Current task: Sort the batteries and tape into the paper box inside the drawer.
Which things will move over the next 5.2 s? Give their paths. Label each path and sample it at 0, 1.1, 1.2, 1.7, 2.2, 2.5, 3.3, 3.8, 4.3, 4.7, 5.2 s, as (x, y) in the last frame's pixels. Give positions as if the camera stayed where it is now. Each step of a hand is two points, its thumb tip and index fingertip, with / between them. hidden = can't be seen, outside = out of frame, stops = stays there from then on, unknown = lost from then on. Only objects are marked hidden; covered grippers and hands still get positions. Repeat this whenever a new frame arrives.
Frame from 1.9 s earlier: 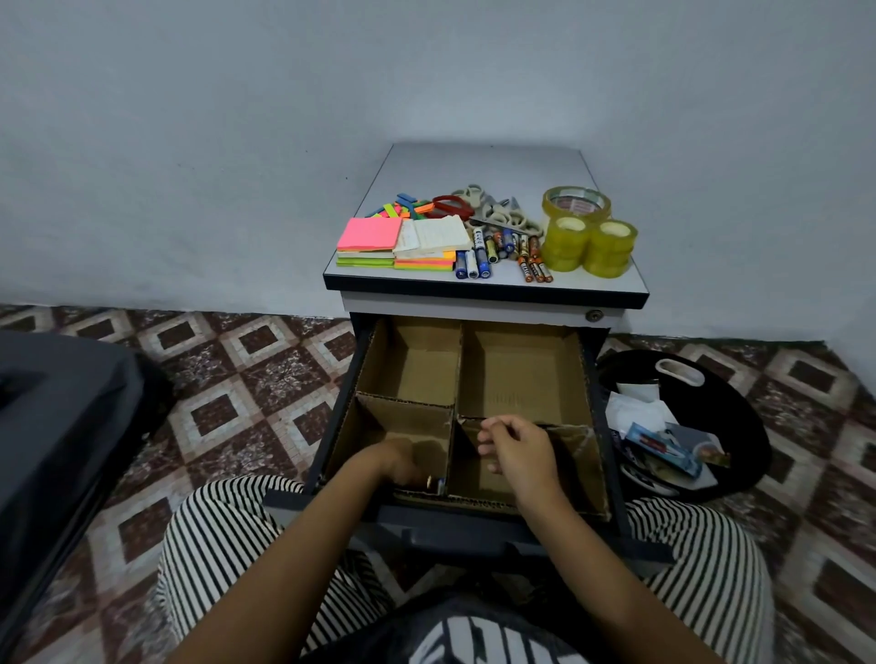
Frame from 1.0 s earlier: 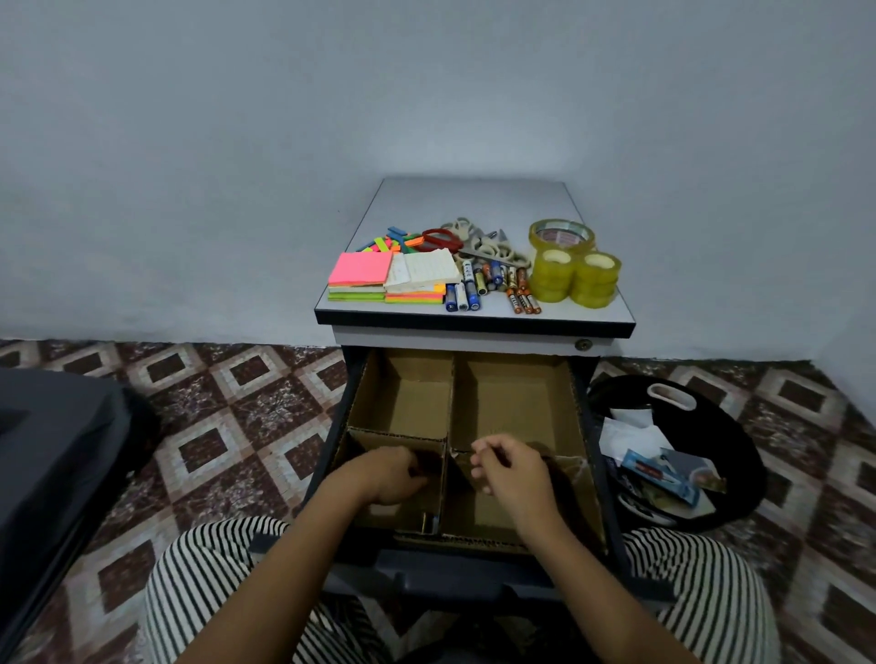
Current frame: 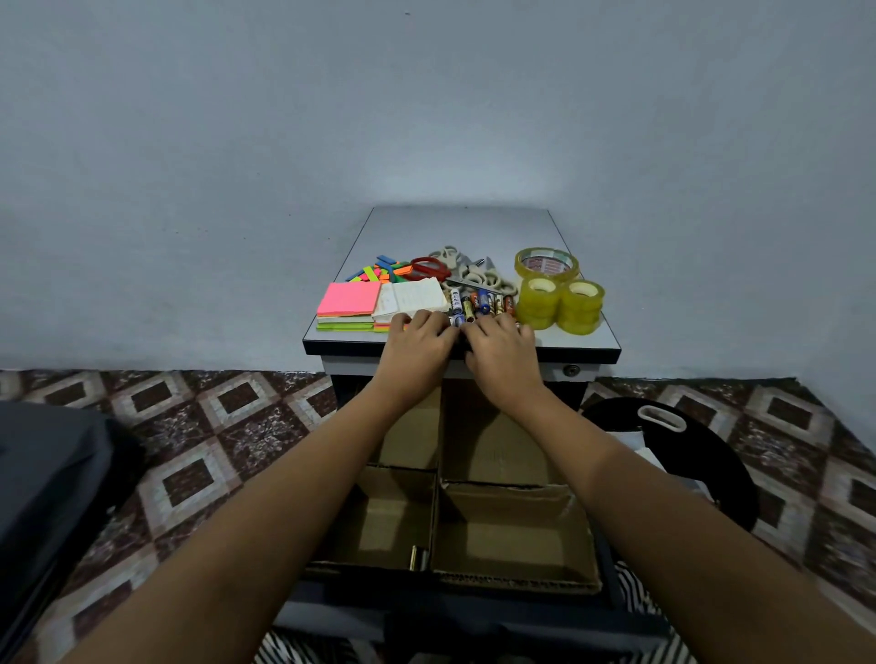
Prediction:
blue battery: (460, 322) (455, 492) (455, 493) (455, 497) (451, 502) (455, 502) (384, 530) (393, 553) stops
left hand: (435, 358)/(442, 339) (403, 535)/(393, 533) (403, 537)/(399, 533) (391, 541)/(396, 539) (429, 476)/(436, 472) (455, 502)/(461, 485) (392, 535)/(394, 509) (381, 536)/(398, 529) (386, 533)/(401, 530) (388, 523)/(404, 516) (439, 382)/(446, 367)
right hand: (473, 348)/(468, 328) (473, 481)/(477, 476) (472, 481)/(477, 478) (473, 483)/(478, 482) (461, 490)/(464, 481) (455, 494)/(459, 483) (472, 481)/(468, 475) (473, 480)/(465, 476) (473, 480)/(464, 476) (472, 482)/(465, 478) (470, 388)/(469, 372)

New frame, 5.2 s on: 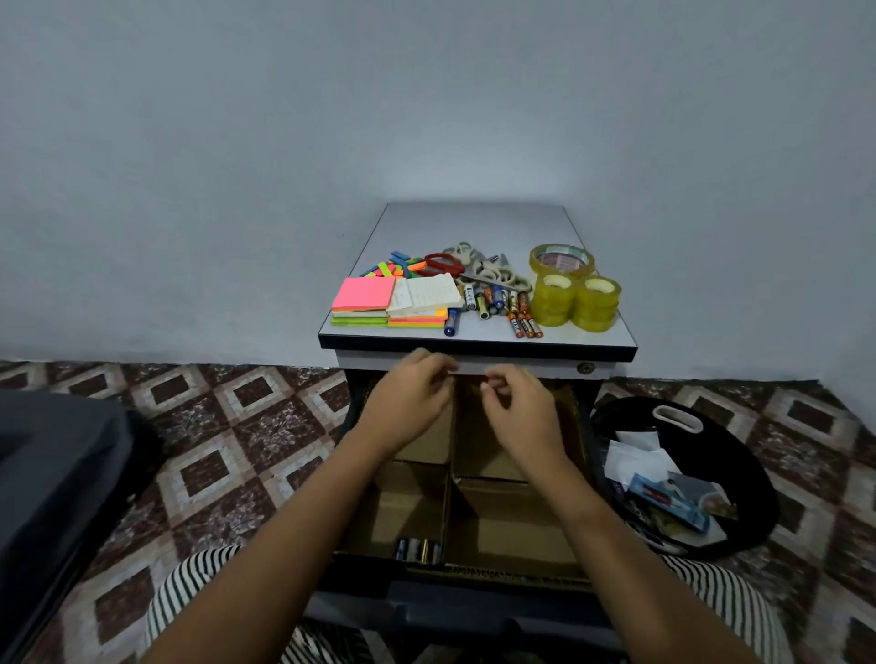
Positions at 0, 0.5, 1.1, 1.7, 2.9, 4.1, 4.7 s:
blue battery: (452, 322) (456, 312) (433, 396) (408, 494) (393, 546) stops
blue battery: (498, 297) (498, 297) (485, 357) (468, 435) (457, 492) (391, 514) (387, 526)
left hand: (452, 377)/(459, 361) (450, 339)/(458, 305) (448, 329)/(444, 318) (414, 462)/(411, 472) (397, 514)/(400, 511) (394, 518)/(387, 520) (384, 532)/(389, 514)
right hand: (484, 383)/(482, 367) (500, 328)/(498, 298) (505, 298)/(495, 290) (483, 430)/(485, 423) (470, 484)/(472, 473) (543, 479)/(544, 460) (539, 485)/(535, 479)

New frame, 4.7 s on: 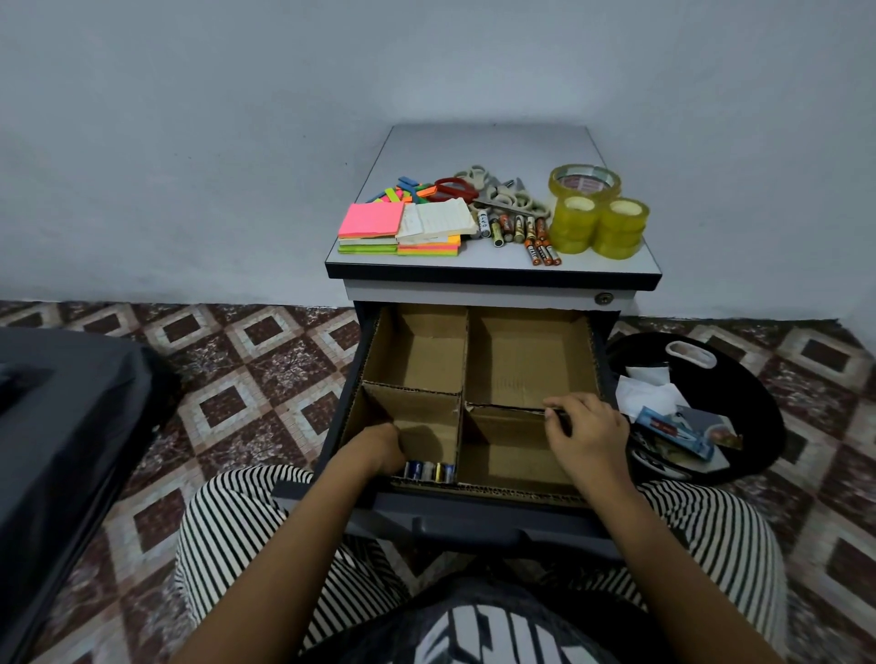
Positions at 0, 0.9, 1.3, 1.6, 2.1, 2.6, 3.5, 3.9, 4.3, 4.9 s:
thin orange-tipped battery: (534, 255) (534, 255) hidden hidden hidden (473, 353) (444, 427) (440, 436) (444, 436) (444, 459)
thin orange-tipped battery: (543, 255) (543, 255) hidden hidden hidden (526, 324) (485, 398) stops
thin orange-tipped battery: (553, 255) (553, 255) hidden hidden hidden (527, 314) (487, 390) stops
left hand: (398, 456)/(402, 441) (489, 269)/(491, 254) (532, 267)/(539, 242) (523, 271)/(532, 256) (524, 272)/(533, 258) (456, 344)/(460, 341) (422, 432)/(430, 429) (426, 423)/(429, 420) (432, 430)/(429, 429) (429, 448)/(431, 443)
right hand: (550, 413)/(547, 408) (537, 293)/(537, 272) (549, 270)/(548, 245) (547, 269)/(548, 248) (551, 282)/(548, 263) (546, 326)/(536, 312) (500, 398)/(494, 386) stops

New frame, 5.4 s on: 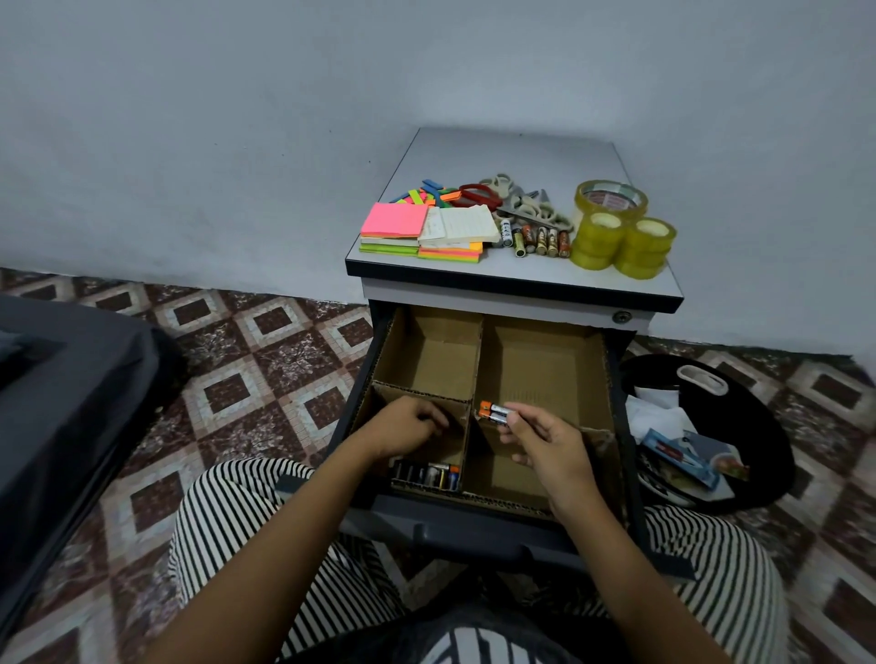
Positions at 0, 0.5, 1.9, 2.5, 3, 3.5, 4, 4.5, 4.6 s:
thin orange-tipped battery: (494, 416) (479, 429) (446, 460) stops
thin orange-tipped battery: (495, 408) (486, 421) (485, 424) (485, 425) (446, 417) (447, 435) (446, 454) stops
left hand: (430, 420)/(448, 424) (466, 419)/(476, 418) (430, 448)/(433, 444) (474, 418)/(475, 426) (435, 407)/(434, 413) (439, 425)/(433, 436) (438, 447)/(437, 438) (432, 434)/(437, 427) (437, 419)/(442, 418)
right hand: (509, 415)/(502, 400) (494, 428)/(484, 411) (499, 423)/(492, 411) (495, 427)/(490, 419) (559, 409)/(552, 396) (585, 422)/(579, 418) (585, 423)/(577, 419) (582, 420)/(576, 416) (583, 409)/(577, 402)

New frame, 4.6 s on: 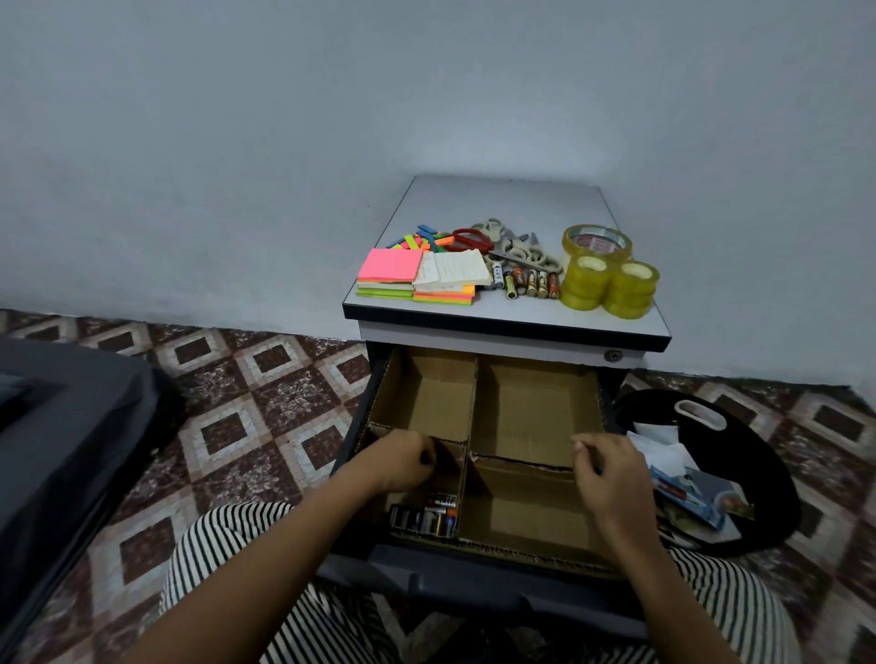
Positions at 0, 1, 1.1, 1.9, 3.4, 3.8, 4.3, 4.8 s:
yellow-green battery: (511, 285) (510, 280) (511, 280) hidden (382, 507) stops
thin gold and silver battery: (531, 283) (534, 278) (533, 279) (529, 300) (510, 455) (508, 458) (503, 464) (486, 485)
thin gold and silver battery: (542, 283) (543, 277) (543, 279) (537, 299) (511, 443) (509, 444) (503, 450) (491, 464)
left hand: (433, 460)/(439, 459) (517, 309)/(506, 285) (518, 311)/(508, 285) (504, 318)/(502, 311) (388, 487)/(389, 483) (395, 489)/(390, 486) (426, 459)/(427, 463) (492, 469)/(501, 456)
right hand: (579, 448)/(573, 440) (530, 303)/(535, 273) (529, 300)/(533, 267) (541, 330)/(535, 309) (530, 449)/(526, 434) (528, 450)/(523, 434) (522, 453)/(515, 437) (498, 466)/(493, 446)

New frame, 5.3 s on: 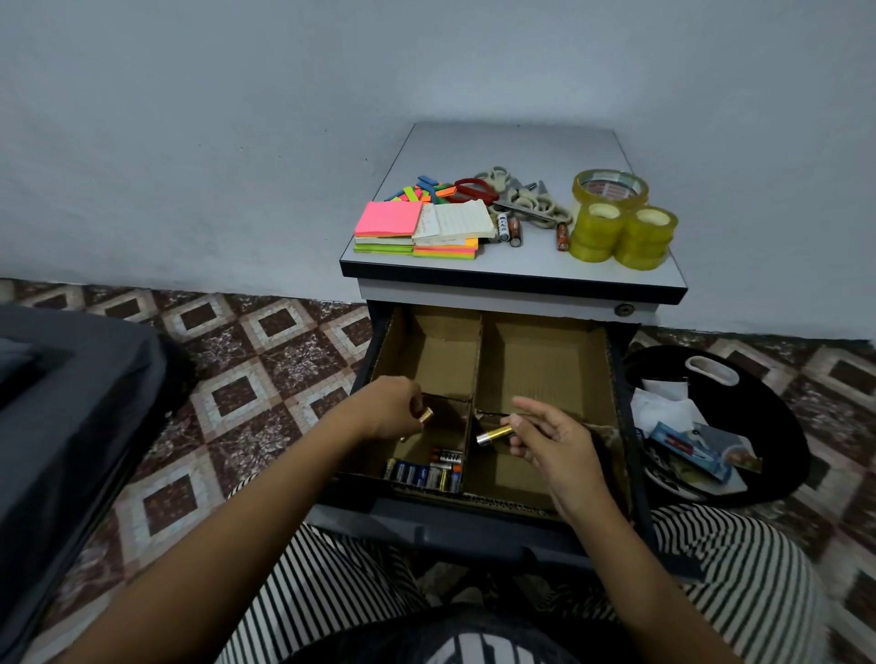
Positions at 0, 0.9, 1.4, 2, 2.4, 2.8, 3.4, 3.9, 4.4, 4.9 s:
thin gold and silver battery: (494, 434) (494, 435) (484, 426) (410, 445) (370, 455) (368, 466) stops
thin gold and silver battery: (418, 422) (380, 468) stops
left hand: (421, 421)/(426, 407) (386, 441)/(384, 443) (411, 413)/(420, 414) (369, 373)/(369, 349) (370, 374)/(366, 351) (369, 373)/(366, 351) (370, 374)/(369, 352) (456, 299)/(465, 277) (499, 244)/(505, 212) (503, 251)/(511, 217)
right hand: (510, 420)/(510, 397) (512, 421)/(510, 402) (502, 413)/(498, 406) (379, 426)/(375, 428) (386, 433)/(385, 432) (384, 453)/(386, 455) (381, 434)/(384, 439) (485, 286)/(481, 273) (520, 255)/(515, 223) (515, 250)/(519, 228)

